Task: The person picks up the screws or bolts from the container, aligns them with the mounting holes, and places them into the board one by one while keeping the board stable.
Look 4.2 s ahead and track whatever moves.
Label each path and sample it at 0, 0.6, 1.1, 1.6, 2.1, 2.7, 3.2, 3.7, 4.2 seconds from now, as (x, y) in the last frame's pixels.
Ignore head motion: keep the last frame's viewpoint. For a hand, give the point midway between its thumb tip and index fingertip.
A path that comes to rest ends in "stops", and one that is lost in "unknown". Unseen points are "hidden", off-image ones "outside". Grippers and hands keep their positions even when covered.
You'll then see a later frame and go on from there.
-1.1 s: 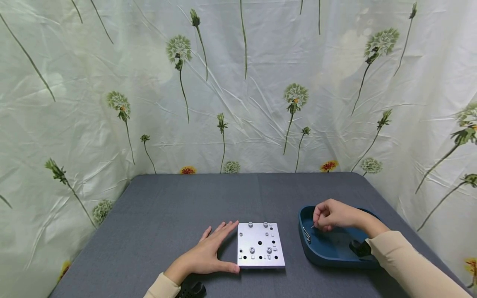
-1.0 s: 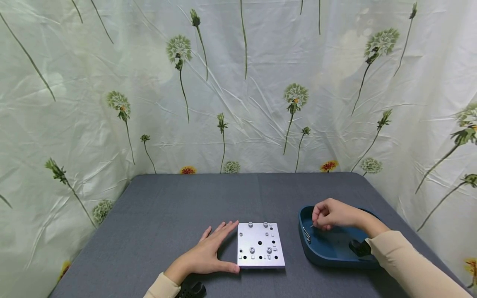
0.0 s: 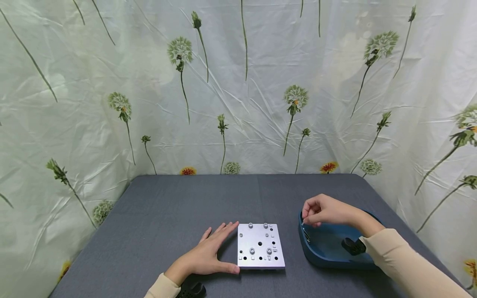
small silver screw: (303, 223) (296, 222) (284, 227) (277, 236) (274, 242) stops
right hand: (304, 224) (297, 222) (285, 228) (277, 238) (274, 243) (273, 245) (282, 234) (298, 223) (304, 223)

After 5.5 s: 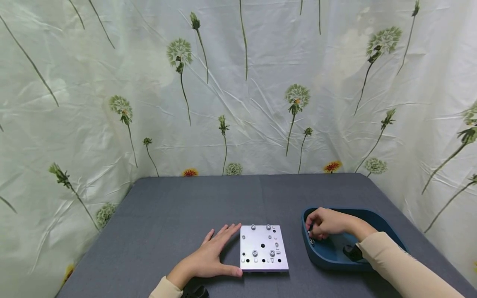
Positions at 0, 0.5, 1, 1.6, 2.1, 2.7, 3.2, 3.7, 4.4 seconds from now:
small silver screw: (311, 236) (312, 238) (316, 239) (321, 239) (324, 239) (321, 236) (321, 235) (320, 233) (314, 227)
right hand: (310, 236) (312, 237) (315, 238) (321, 237) (325, 240) (327, 240) (326, 239) (323, 233) (316, 228)

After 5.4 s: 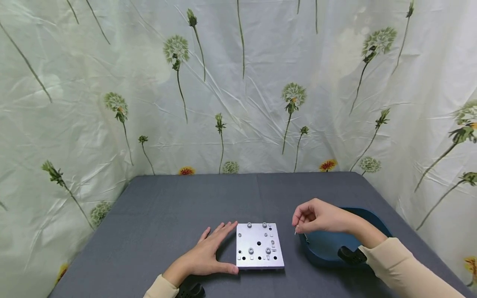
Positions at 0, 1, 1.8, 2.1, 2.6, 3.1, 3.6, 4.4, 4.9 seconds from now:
small silver screw: (296, 232) (277, 253) (276, 256) stops
right hand: (296, 231) (277, 254) (274, 259) (274, 260) (276, 257) (277, 253) (285, 242) (307, 224) (307, 228)

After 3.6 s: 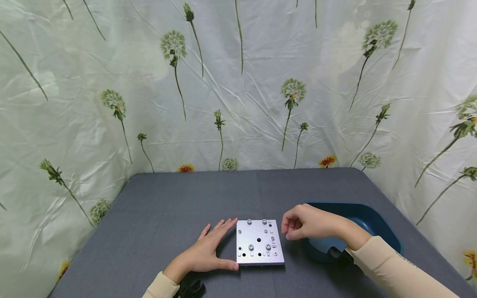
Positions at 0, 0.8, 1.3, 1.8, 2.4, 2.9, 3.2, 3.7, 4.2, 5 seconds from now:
small silver screw: (306, 233) (306, 233) (306, 233) (306, 233) (307, 233) (311, 235) (313, 236) (315, 236) (311, 234) (310, 231)
right hand: (285, 239) (307, 221) (306, 225) (306, 230) (306, 233) (310, 233) (311, 234) (315, 236) stops

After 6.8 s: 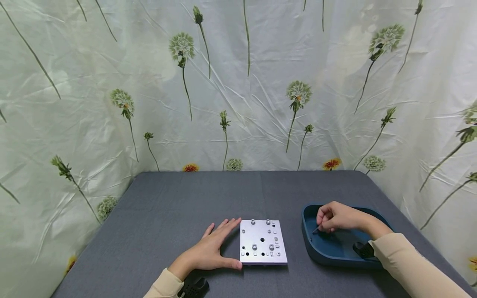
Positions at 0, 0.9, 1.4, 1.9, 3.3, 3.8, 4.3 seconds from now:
small silver screw: (316, 229) (316, 223) (315, 221) (314, 218) (294, 218) (286, 218) (280, 221)
right hand: (320, 230) (318, 223) (318, 221) (317, 218) (298, 218) (288, 219) (281, 221)

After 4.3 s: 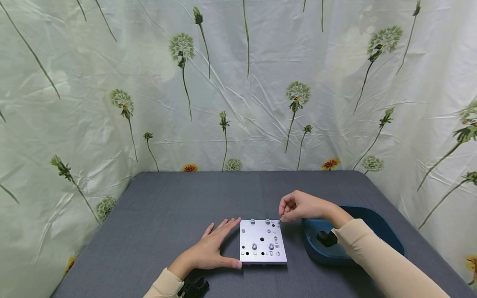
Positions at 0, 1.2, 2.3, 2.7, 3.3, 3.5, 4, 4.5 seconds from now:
right hand: (281, 221) (273, 225) (278, 224) (281, 221) (292, 219) (297, 218) (310, 229) (313, 239)

